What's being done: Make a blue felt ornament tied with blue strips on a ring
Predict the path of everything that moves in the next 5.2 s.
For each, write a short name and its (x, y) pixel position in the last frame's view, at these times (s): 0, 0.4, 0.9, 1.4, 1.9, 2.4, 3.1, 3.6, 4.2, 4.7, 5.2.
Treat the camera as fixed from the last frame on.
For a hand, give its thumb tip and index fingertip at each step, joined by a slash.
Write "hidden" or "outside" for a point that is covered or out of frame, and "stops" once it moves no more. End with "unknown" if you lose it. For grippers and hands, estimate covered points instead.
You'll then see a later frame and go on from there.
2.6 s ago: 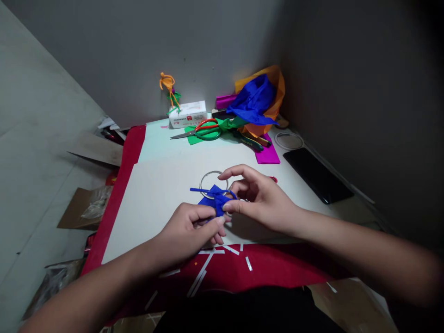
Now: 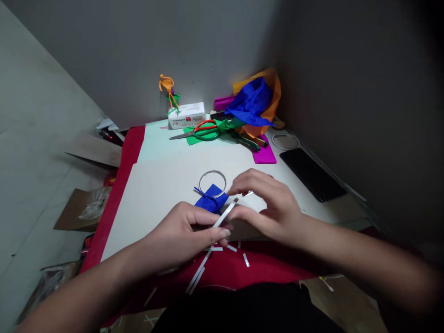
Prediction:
blue wire-and-paper stick figure: (207, 201) (207, 201) (207, 201) (207, 201) (207, 201) (207, 201) (207, 201) (207, 205) (207, 203) (215, 198) (218, 203)
thin roll of white tape: (225, 216) (222, 222) (222, 224) (220, 224) (220, 222) (214, 220) (252, 179) stops
left hand: (228, 229)/(229, 244) (230, 219)/(230, 241) (225, 217)/(227, 238) (220, 217)/(226, 242) (218, 220)/(226, 241) (215, 208)/(221, 225) (192, 191)/(203, 189) (204, 217)/(200, 217) (203, 217)/(199, 224) (215, 216)/(211, 231) (218, 221)/(214, 242)
right hand: (230, 209)/(232, 202) (229, 211)/(222, 213) (234, 213)/(221, 213) (232, 208)/(222, 210) (233, 213)/(227, 216) (236, 215)/(231, 208) (227, 200)/(224, 190) (221, 211)/(220, 199) (222, 203)/(235, 193) (232, 207)/(239, 206) (232, 213)/(234, 213)

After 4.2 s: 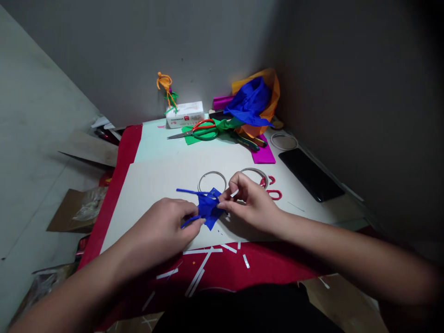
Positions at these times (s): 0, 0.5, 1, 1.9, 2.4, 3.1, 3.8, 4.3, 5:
blue wire-and-paper stick figure: (207, 205) (217, 201) (220, 206) stops
left hand: (202, 219)/(199, 226) (215, 218)/(212, 234) (218, 223)/(214, 244) (219, 216)/(221, 244) (220, 218)/(223, 245) (220, 219)/(222, 241) (220, 216)/(219, 242) (222, 216)/(224, 236) (221, 217)/(221, 238)
right hand: (222, 205)/(236, 194) (233, 208)/(240, 208) (233, 215)/(235, 215) (234, 210)/(230, 208) (229, 213)/(225, 214) (227, 211)/(224, 212) (230, 215)/(223, 212) (230, 212)/(226, 212) (230, 213)/(227, 214)

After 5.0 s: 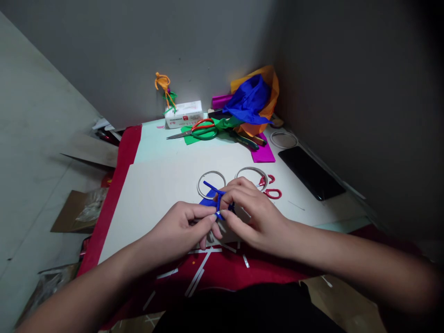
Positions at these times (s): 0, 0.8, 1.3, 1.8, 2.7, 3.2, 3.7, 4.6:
short strip of white tape: (218, 214) (219, 211) (218, 212) (216, 214) (207, 207) (213, 216) (216, 213) (221, 208)
left hand: (219, 217)/(219, 238) (218, 218)/(221, 239) (218, 219)/(221, 236) (219, 232)/(224, 238) (203, 214)/(212, 228) (208, 219)/(204, 239) (214, 216)/(220, 226) (221, 219)/(218, 240)
right hand: (228, 213)/(225, 214) (228, 213)/(226, 214) (227, 214)/(224, 214) (225, 218)/(222, 218) (226, 225)/(209, 205) (221, 218)/(220, 185) (235, 212)/(234, 199) (230, 205)/(230, 184)

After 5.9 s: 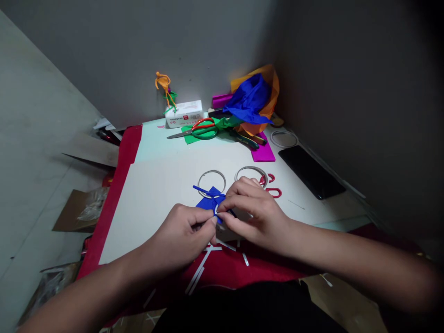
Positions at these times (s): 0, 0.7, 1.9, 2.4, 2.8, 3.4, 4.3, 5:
short strip of white tape: (216, 210) (216, 210) (241, 189) hidden hidden hidden hidden hidden
left hand: (215, 221)/(214, 243) (215, 221)/(212, 244) (213, 216)/(210, 245) (216, 216)/(209, 247) (218, 216)/(207, 253) (224, 224)/(214, 252) (226, 227)/(224, 253) (217, 226)/(230, 234)
right hand: (224, 214)/(222, 215) (223, 214)/(224, 216) (256, 186)/(249, 188) (233, 215)/(225, 213) (228, 216)/(226, 215) (225, 218)/(231, 196) (224, 211)/(231, 195) (230, 202)/(227, 191)

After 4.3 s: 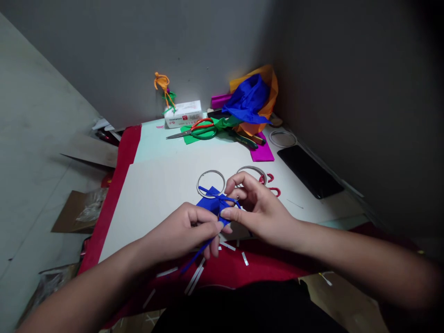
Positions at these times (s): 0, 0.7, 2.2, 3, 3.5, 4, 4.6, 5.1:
blue wire-and-paper stick figure: (223, 210) (226, 209) (220, 200) (223, 202) (217, 195) (216, 191) (219, 204) (216, 203)
left hand: (225, 227)/(223, 253) (217, 226)/(230, 233) (222, 213)/(222, 228) (221, 217)/(223, 232) (212, 206)/(219, 211) (220, 202)/(223, 207) (206, 197)/(214, 195) (208, 199)/(213, 209)
right hand: (223, 210)/(230, 194) (229, 202)/(226, 191) (229, 197)/(233, 197) (226, 194)/(224, 196) (229, 196)/(228, 196) (227, 189)/(227, 186) (230, 201)/(233, 203) (226, 201)/(227, 198)

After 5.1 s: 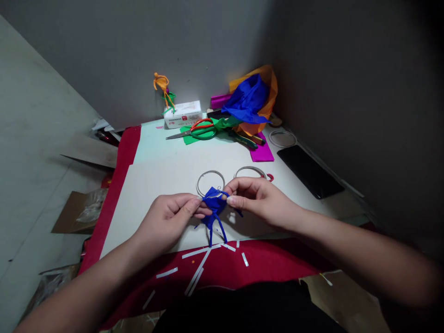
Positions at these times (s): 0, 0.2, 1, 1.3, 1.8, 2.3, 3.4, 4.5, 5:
blue wire-and-paper stick figure: (215, 203) (215, 202) (219, 200) (217, 199) (217, 198) (213, 200) (220, 213) (224, 225) (226, 222)
left hand: (208, 200)/(212, 210) (205, 200)/(211, 210) (198, 201)/(213, 207) (200, 204)/(211, 213) (203, 205)/(210, 219) (216, 213)/(216, 228) (223, 224)/(219, 240) (216, 228)/(223, 241) (217, 223)/(223, 232)
right hand: (225, 201)/(227, 199) (225, 198)/(226, 197) (233, 192)/(231, 202) (229, 193)/(225, 199) (227, 192)/(225, 200) (225, 197)/(218, 199) (229, 204)/(223, 202) (229, 214)/(226, 220) (229, 206)/(226, 210)

